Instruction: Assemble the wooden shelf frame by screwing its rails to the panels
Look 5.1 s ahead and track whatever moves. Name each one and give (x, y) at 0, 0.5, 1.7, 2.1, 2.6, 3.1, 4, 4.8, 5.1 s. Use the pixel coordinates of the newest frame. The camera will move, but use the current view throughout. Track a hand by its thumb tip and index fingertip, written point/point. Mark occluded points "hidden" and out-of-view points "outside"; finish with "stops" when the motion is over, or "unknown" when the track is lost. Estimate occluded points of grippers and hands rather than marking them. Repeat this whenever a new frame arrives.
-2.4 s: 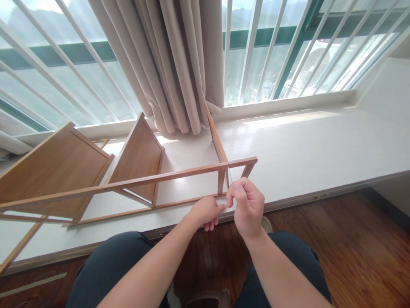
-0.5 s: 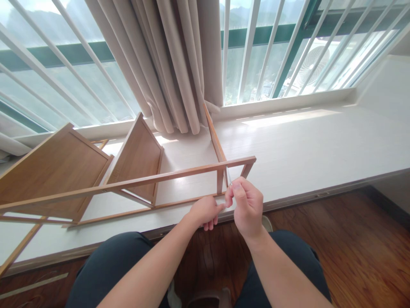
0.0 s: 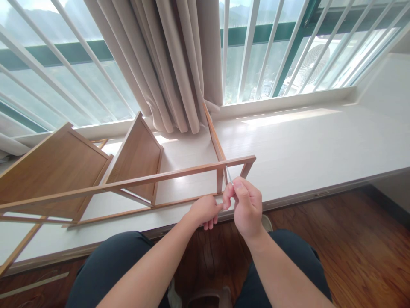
right hand: (237, 181)/(230, 200) (236, 183)/(230, 205) (234, 183)/(232, 207) (233, 184)/(233, 207) (233, 184)/(234, 204) (235, 183)/(231, 204) (233, 184)/(232, 202) (233, 183)/(233, 185) (237, 181)/(232, 183)

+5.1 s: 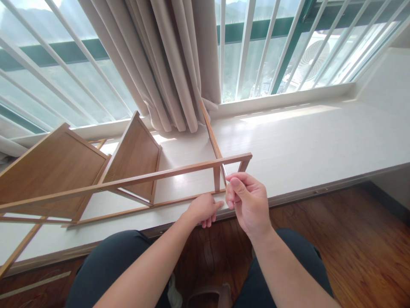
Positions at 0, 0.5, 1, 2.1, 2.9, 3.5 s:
right hand: (233, 179)/(228, 181) (236, 178)/(232, 180) (232, 180)/(223, 182) (229, 184)/(221, 174) (230, 183)/(220, 177) (234, 180)/(222, 183)

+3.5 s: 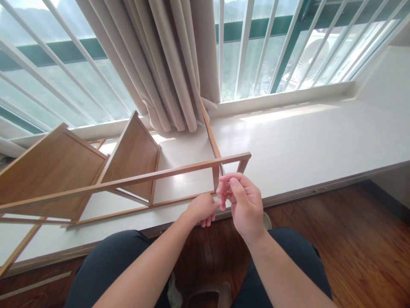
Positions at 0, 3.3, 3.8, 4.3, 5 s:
small metal hex key: (223, 173) (223, 174) (224, 173) (233, 173) hidden
right hand: (232, 180)/(221, 182) (232, 178)/(221, 179) (233, 179)/(222, 181) (243, 182)/(231, 183) (235, 185)/(230, 198)

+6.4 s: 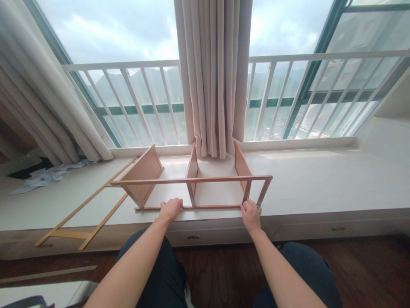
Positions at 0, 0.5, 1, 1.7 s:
wooden shelf frame with three panels: (192, 180) (194, 174) (199, 164) (194, 159)
left hand: (180, 208)/(182, 209) (178, 207)/(178, 208) (178, 194)/(179, 193) (173, 166)/(173, 167)
right hand: (239, 204)/(242, 203) (247, 202)/(251, 205) (266, 181)/(267, 187) (260, 151)/(261, 155)

